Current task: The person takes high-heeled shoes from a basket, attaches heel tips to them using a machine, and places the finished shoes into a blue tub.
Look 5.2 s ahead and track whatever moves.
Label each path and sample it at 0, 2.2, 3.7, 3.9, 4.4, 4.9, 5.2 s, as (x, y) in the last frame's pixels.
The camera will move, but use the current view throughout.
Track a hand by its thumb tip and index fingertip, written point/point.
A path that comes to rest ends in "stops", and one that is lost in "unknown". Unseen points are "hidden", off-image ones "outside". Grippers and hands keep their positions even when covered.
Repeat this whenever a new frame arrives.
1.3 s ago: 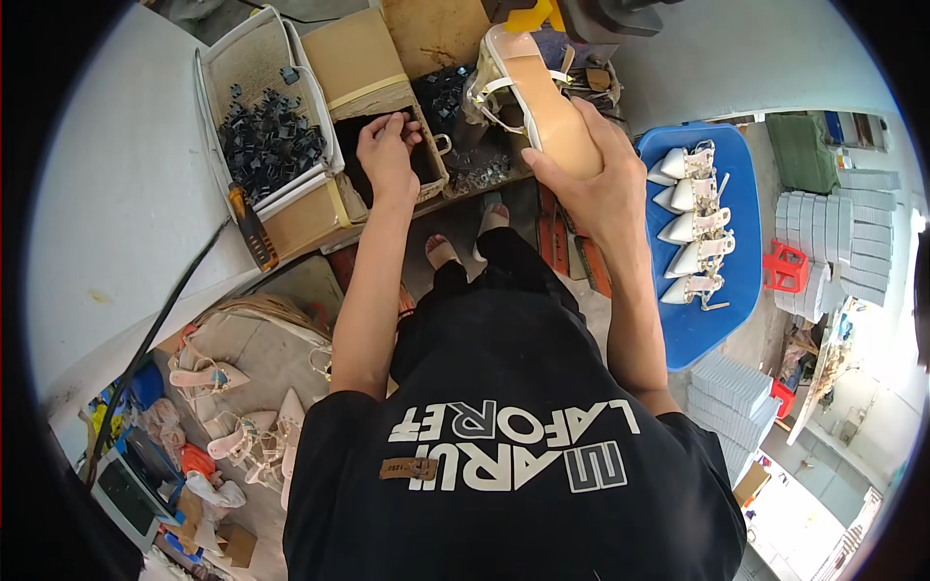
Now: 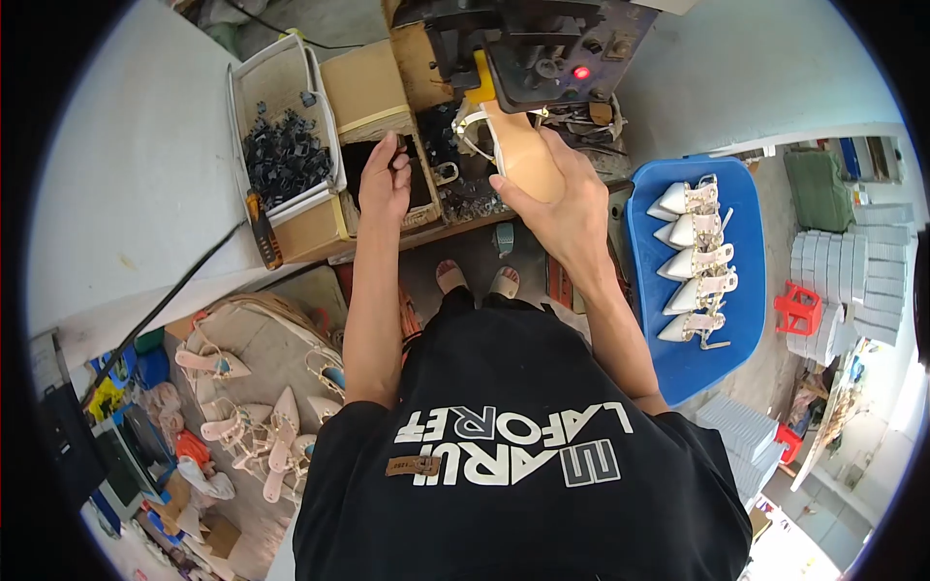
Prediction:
white studded high-heeled shoe: (519, 150) (697, 338) (693, 347) stops
white studded high-heeled shoe: hidden hidden (538, 154) (520, 144) (512, 135) (514, 135) (530, 152)
left hand: (389, 137)/(396, 137) (317, 206)/(322, 198) (460, 146)/(473, 175) (415, 138)/(423, 149) (400, 139)/(407, 141) (402, 136)/(406, 136) (401, 136)/(408, 134)
right hand: (504, 183)/(549, 135) (703, 319)/(702, 320) (533, 215)/(577, 155) (515, 190)/(556, 137) (507, 186)/(547, 133) (509, 188)/(553, 135) (515, 191)/(561, 138)

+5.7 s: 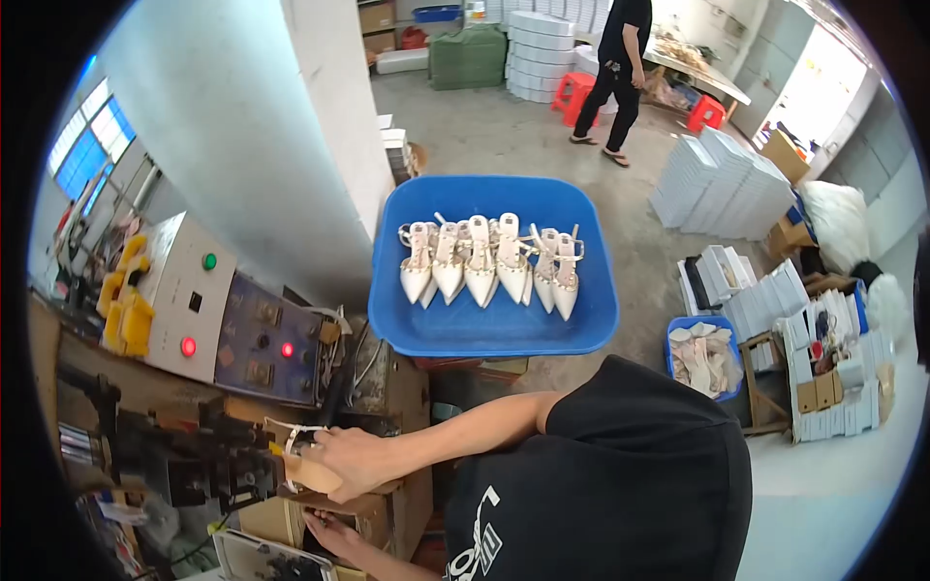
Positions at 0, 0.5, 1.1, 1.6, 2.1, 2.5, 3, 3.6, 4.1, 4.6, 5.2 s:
white studded high-heeled shoe: (312, 469) (312, 474) (321, 456) (542, 250) hidden hidden hidden (501, 366) stops
white studded high-heeled shoe: hidden hidden hidden hidden hidden outside outside outside (365, 557) (317, 467) (302, 490)
left hand: (304, 513)/(308, 509) (303, 513)/(308, 508) (302, 514)/(309, 508) (254, 488)/(245, 485) (274, 480)/(269, 476) outside outside outside (360, 573)/(352, 567) (320, 491)/(330, 488) (305, 507)/(318, 512)
right hand: (343, 494)/(310, 452) (347, 499)/(306, 450) (353, 495)/(314, 458) (522, 269)/(522, 257) (444, 342)/(443, 324) (384, 403)/(376, 381) (370, 507)/(351, 498) (386, 491)/(373, 481) (429, 543)/(352, 524) (350, 499)/(317, 445) (324, 513)/(298, 458)

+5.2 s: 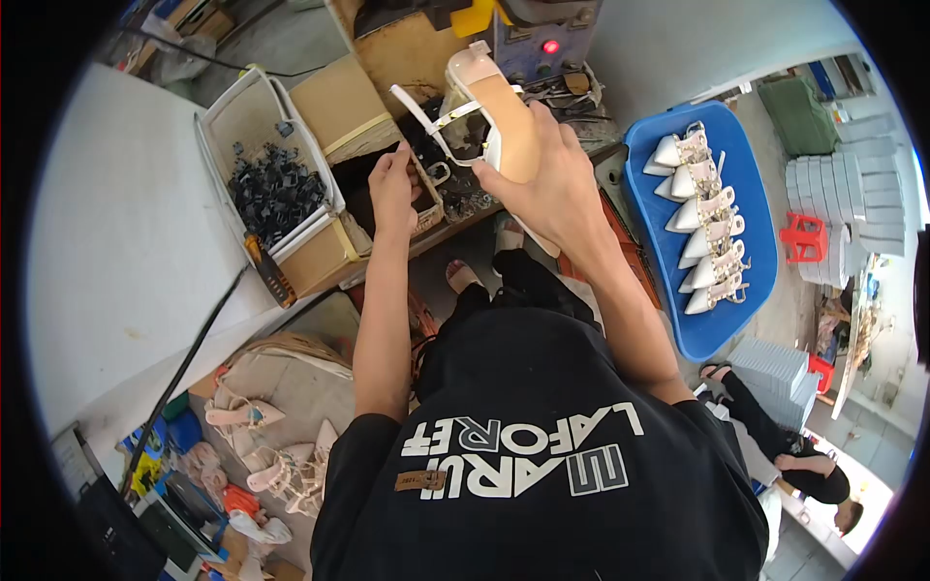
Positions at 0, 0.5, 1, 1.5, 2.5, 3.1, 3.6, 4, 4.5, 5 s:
white studded high-heeled shoe: (504, 128) (511, 123) (534, 130) (531, 133) (527, 128) (721, 256) (716, 261) (580, 256) (313, 110) (324, 120)
left hand: (404, 143)/(408, 161) (402, 146)/(410, 157) (389, 159)/(396, 157) (396, 148)/(391, 145) (403, 150)/(395, 144) (496, 51)/(483, 44) (486, 62)/(477, 52) (544, 220)/(533, 170) (241, 127)/(245, 129) (299, 386)/(283, 400)
right hand: (484, 171)/(539, 107) (495, 178)/(548, 119) (501, 184)/(559, 118) (508, 185)/(540, 116) (513, 182)/(544, 114) (771, 276)/(734, 246) (786, 294)/(733, 280) (659, 222)/(563, 258) (556, 263)/(512, 243) (565, 250)/(540, 238)

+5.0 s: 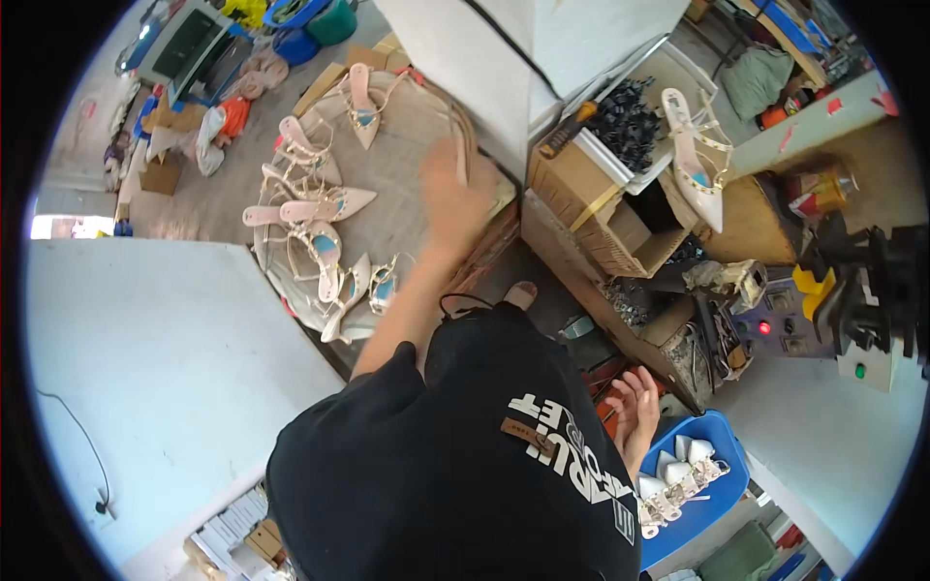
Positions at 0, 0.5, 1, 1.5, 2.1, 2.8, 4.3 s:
white studded high-heeled shoe: (327, 206) (329, 206) (620, 298) (732, 402) (751, 318) (752, 320) (745, 355)
left hand: (473, 172)/(452, 155) (360, 195)/(338, 195) (584, 366)/(602, 347) (715, 365)/(732, 349) (641, 159)/(646, 138) (643, 163)/(655, 157) (683, 241)/(687, 244)
right hand: (649, 392)/(643, 369) (623, 350)/(626, 324) (669, 388)/(661, 310) (672, 411)/(719, 414) (706, 313)/(749, 345) (701, 315)/(750, 346) (711, 326)/(749, 341)

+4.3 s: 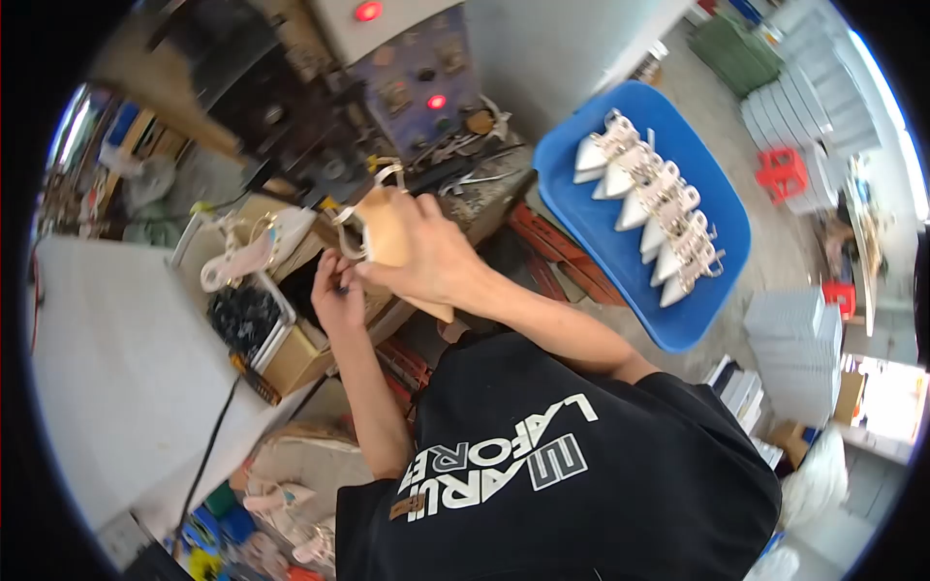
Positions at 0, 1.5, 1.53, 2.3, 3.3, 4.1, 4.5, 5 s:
white studded high-heeled shoe: (387, 237) (600, 140) (595, 142) hidden (601, 132) stops
white studded high-heeled shoe: hidden hidden hidden (424, 501) (371, 233) (325, 240) (327, 243) (332, 254)
left hand: (325, 261)/(329, 255) (346, 193)/(350, 170) (347, 194)/(352, 169) (445, 505)/(417, 493) (355, 250)/(367, 258) (321, 262)/(324, 257) (323, 260)/(323, 257) (313, 266)/(313, 254)
right hand: (372, 272)/(396, 193) (571, 128)/(581, 122) (570, 127)/(582, 119) (427, 214)/(430, 193) (410, 272)/(417, 212) (379, 255)/(390, 200) stops

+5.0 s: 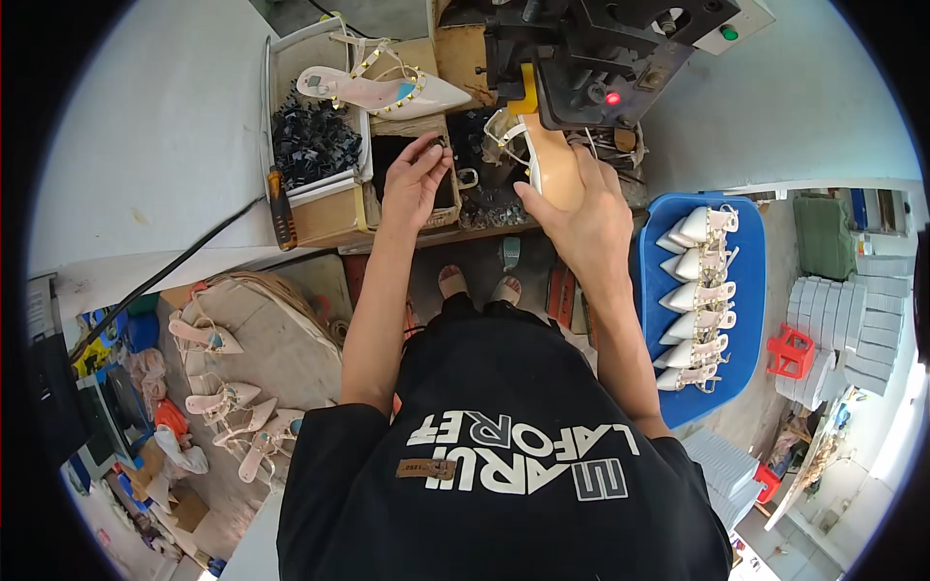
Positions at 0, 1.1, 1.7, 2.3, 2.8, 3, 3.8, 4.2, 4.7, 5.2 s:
white studded high-heeled shoe: (549, 160) (581, 170) (708, 283) (704, 226) (702, 230) (702, 233) (698, 243) stops
white studded high-heeled shoe: (329, 464) (329, 464) (329, 464) (329, 464) (329, 464) (329, 464) (348, 433) (271, 416) (245, 444) (304, 403)
small black heel tip: (440, 142) (439, 145) (446, 151) (538, 89) hidden hidden hidden hidden hidden hidden
left hand: (430, 146)/(434, 135) (425, 144)/(432, 138) (437, 141)/(440, 137) (526, 95)/(528, 84) (542, 108)/(537, 99) (415, 257)/(414, 253) (346, 451)/(341, 449) (280, 426)/(288, 416) (252, 459)/(251, 444) (301, 407)/(307, 402)
right hand: (533, 189)/(581, 149) (533, 199)/(581, 144) (668, 305)/(699, 277) (686, 231)/(706, 226) (616, 207)/(641, 183) (612, 243)/(631, 221) (468, 363)/(436, 323) (473, 311)/(456, 266) (473, 307)/(460, 269) (444, 328)/(416, 290)

